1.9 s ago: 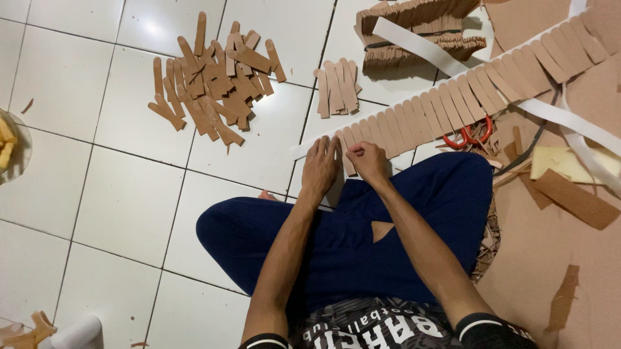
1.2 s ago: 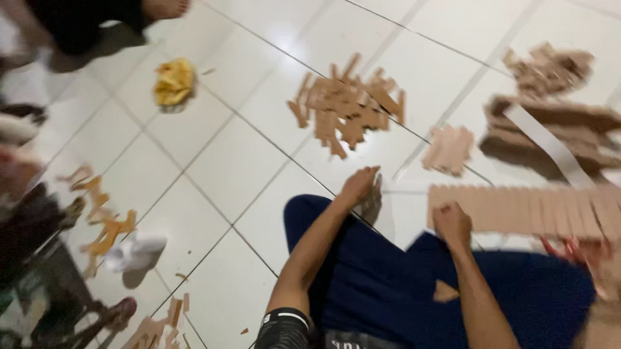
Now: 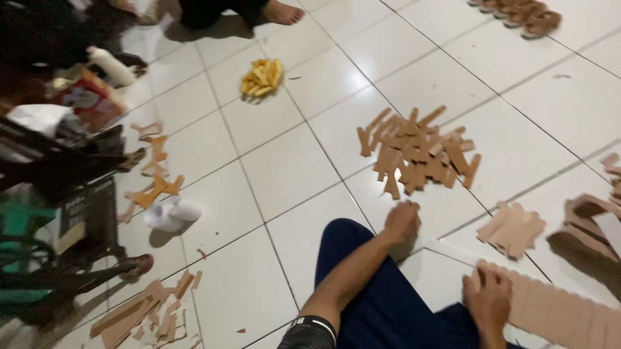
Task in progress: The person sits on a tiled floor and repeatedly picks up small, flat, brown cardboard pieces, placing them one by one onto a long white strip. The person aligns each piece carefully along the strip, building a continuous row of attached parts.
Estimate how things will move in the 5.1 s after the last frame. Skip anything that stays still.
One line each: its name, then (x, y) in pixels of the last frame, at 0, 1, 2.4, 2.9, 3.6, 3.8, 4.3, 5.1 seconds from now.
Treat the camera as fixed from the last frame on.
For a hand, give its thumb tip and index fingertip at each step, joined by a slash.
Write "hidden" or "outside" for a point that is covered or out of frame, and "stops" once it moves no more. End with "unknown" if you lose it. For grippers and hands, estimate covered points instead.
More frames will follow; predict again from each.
rounded brown cardboard piece: hidden (445, 207) (442, 230) (449, 232) (489, 287) (535, 306) (488, 294) (489, 292)
rounded brown cardboard piece: hidden hidden hidden hidden (462, 276) (454, 294) hidden hidden
rounded brown cardboard piece: hidden hidden hidden hidden (485, 280) (481, 306) (461, 269) (462, 268)
rounded brown cardboard piece: hidden (414, 202) (421, 217) (422, 216) (420, 220) stops
left hand: (419, 221)/(420, 208) (431, 216)/(429, 202) (427, 241)/(418, 233) (430, 238)/(448, 222) (461, 290)/(462, 284) (453, 306)/(445, 291) (457, 287)/(471, 276) (459, 282)/(473, 275)
right hand: (465, 276)/(480, 265) (478, 282)/(492, 274) (471, 288)/(476, 287) (471, 289)/(475, 289) (473, 294)/(472, 292) (513, 308)/(517, 304) (478, 298)/(481, 297) (479, 296)/(483, 300)

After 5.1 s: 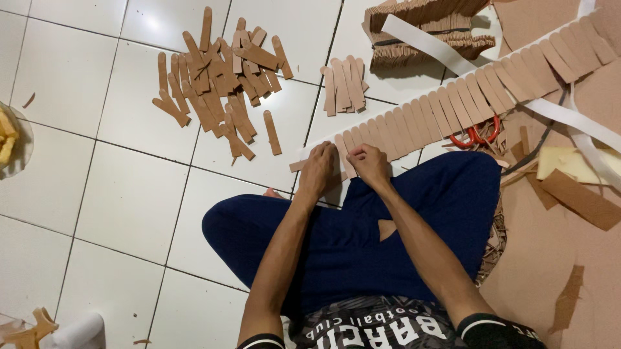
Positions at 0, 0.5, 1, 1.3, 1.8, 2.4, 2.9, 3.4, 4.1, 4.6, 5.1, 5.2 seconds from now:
rounded brown cardboard piece: hidden (326, 162) (339, 164) (353, 149) (335, 160) (335, 158) (336, 160) (332, 155) stops
rounded brown cardboard piece: (302, 165) (339, 197) (339, 197) (339, 197) (339, 197) (339, 197) (339, 197) (347, 197) (357, 160) (325, 166) stops
left hand: (329, 158)/(333, 144) (317, 159)/(319, 145) (335, 159)/(331, 153) (317, 153)/(317, 140) (319, 160)/(322, 146) (317, 160)/(321, 146) (322, 164)/(330, 142) (349, 197)/(338, 196) (315, 158)/(312, 143) (311, 157)/(311, 148) (306, 161)/(312, 151) (307, 161)/(312, 151)
right hand: (348, 156)/(353, 155) (348, 157)/(356, 157) (342, 165)/(343, 157) (357, 150)/(360, 142) (340, 161)/(342, 158) (339, 158)/(343, 156) (343, 152)/(348, 153) (359, 158)/(361, 155) (351, 155)/(353, 148) (330, 165)/(333, 162) stops

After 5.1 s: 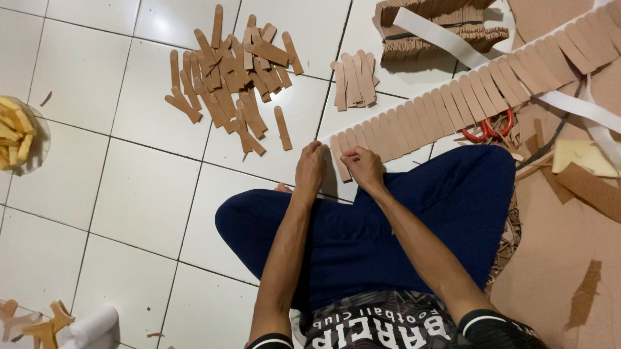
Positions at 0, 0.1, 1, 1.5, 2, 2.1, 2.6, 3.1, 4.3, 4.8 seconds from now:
rounded brown cardboard piece: (282, 128) (282, 128) (282, 128) (288, 124) (342, 148) (345, 145) (353, 140) (352, 136) (348, 146) (342, 151)
small bunch of brown cardboard pieces: (249, 140) (249, 140) (249, 140) (249, 140) (249, 140) (249, 140) (249, 120) (249, 100) (330, 143) (328, 142)
left hand: (319, 156)/(325, 146) (320, 156)/(325, 146) (328, 156)/(333, 137) (291, 132)/(284, 130) (337, 164)/(334, 164) (337, 164)/(333, 168) (270, 119)/(249, 114) (259, 115)/(249, 115) (331, 153)/(328, 141) (326, 146)/(323, 141)
right hand: (341, 157)/(346, 156) (341, 157)/(346, 156) (342, 154)/(347, 154) (342, 155)/(349, 156) (342, 156)/(343, 152) (344, 147)/(346, 145) (344, 137)/(349, 131) (343, 136)/(347, 133) (344, 153)/(346, 156) (341, 158)/(337, 151)

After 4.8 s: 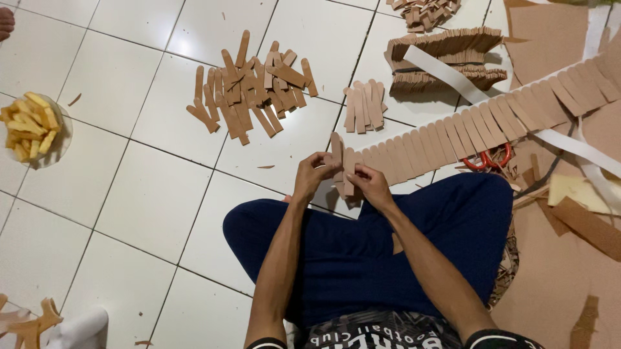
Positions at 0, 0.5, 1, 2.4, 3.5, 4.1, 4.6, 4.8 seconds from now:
small bunch of brown cardboard pieces: (338, 160) (346, 164) (367, 100) stops
rounded tan cardboard piece: hidden hidden hidden hidden (352, 150) (356, 132) (356, 114) (356, 114)
rounded brown cardboard piece: hidden hidden hidden hidden (261, 123) (318, 143) (344, 150) (356, 153)
rounded brown cardboard piece: hidden hidden hidden hidden hidden (311, 144) (331, 148) (329, 150)
left hand: (337, 163)/(334, 158) (334, 155)/(332, 152) (317, 133)/(306, 127) (270, 148)/(259, 146) (276, 127)/(266, 128) (326, 162)/(324, 158) (331, 159)/(333, 165) (320, 151)/(324, 155)
right hand: (349, 175)/(347, 169) (346, 174)/(344, 170) (364, 132)/(378, 125) (339, 157)/(343, 151) (353, 158)/(354, 156) (357, 140)/(361, 134) (342, 156)/(345, 151) (355, 160)/(357, 157)

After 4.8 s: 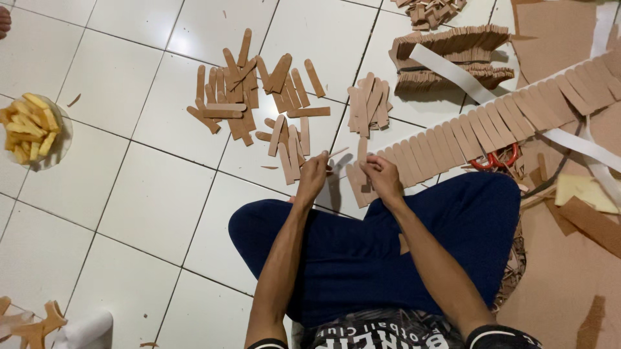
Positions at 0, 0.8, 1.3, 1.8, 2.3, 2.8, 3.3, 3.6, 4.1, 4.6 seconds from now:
rounded brown cardboard piece: (363, 155) (356, 185) (351, 189) (351, 184) (349, 182) (348, 181) (348, 181) (347, 181) (348, 182) (345, 176)
rounded brown cardboard piece: (337, 153) (313, 155) stops
left hand: (327, 153)/(330, 157) (332, 182)/(332, 177) (336, 183)/(333, 171) (335, 174)/(332, 162) (330, 178)/(331, 165) (328, 185)/(332, 174) (326, 183)/(330, 172) (323, 184)/(327, 172) (331, 189)/(340, 168) (309, 164)/(307, 160)
right hand: (362, 163)/(364, 159) (360, 187)/(360, 183) (353, 191)/(355, 187) (352, 187)/(354, 184) (351, 184)/(354, 182) (349, 183)/(353, 182) (350, 183)/(353, 183) (349, 183)/(353, 183) (350, 182)/(353, 182) (355, 179)/(360, 182)

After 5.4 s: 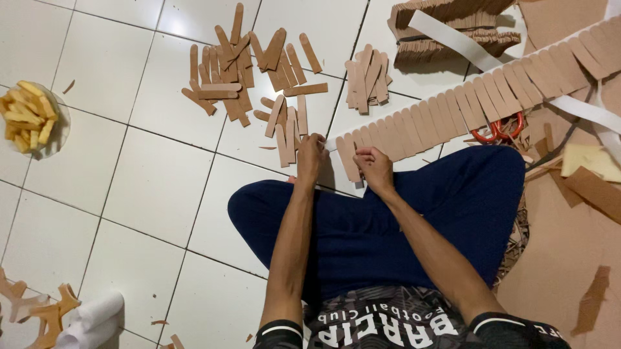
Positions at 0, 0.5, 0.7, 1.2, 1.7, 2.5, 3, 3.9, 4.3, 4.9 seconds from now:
long white strip with a row of brown pieces: (474, 103) (474, 103) (474, 103) (474, 103) (474, 103) (474, 103) (474, 103) (482, 111) (435, 108) (391, 113)
rounded brown cardboard piece: (358, 160) (334, 160) (334, 158) (334, 156) (335, 156) (335, 157) (335, 157) hidden hidden hidden
loose white backing strip: (457, 41) (457, 41) (457, 41) (457, 41) (457, 41) (457, 41) (457, 41) (457, 41) (457, 41) (444, 45)
left hand: (326, 149)/(324, 138) (325, 148)/(321, 136) (324, 148)/(321, 135) (321, 157)/(321, 142) (318, 164)/(322, 153) (315, 156)/(322, 137) (286, 129)/(284, 122) (339, 157)/(340, 150) (309, 144)/(308, 136) (263, 141)/(259, 134)
right hand: (353, 157)/(356, 152) (338, 158)/(341, 155) (337, 157)/(341, 154) (337, 154)/(341, 152) (337, 153)/(341, 152) (346, 137)/(349, 145) (292, 124)/(306, 87) (434, 132)/(452, 111) (562, 97)/(581, 84) (514, 93)/(552, 72)

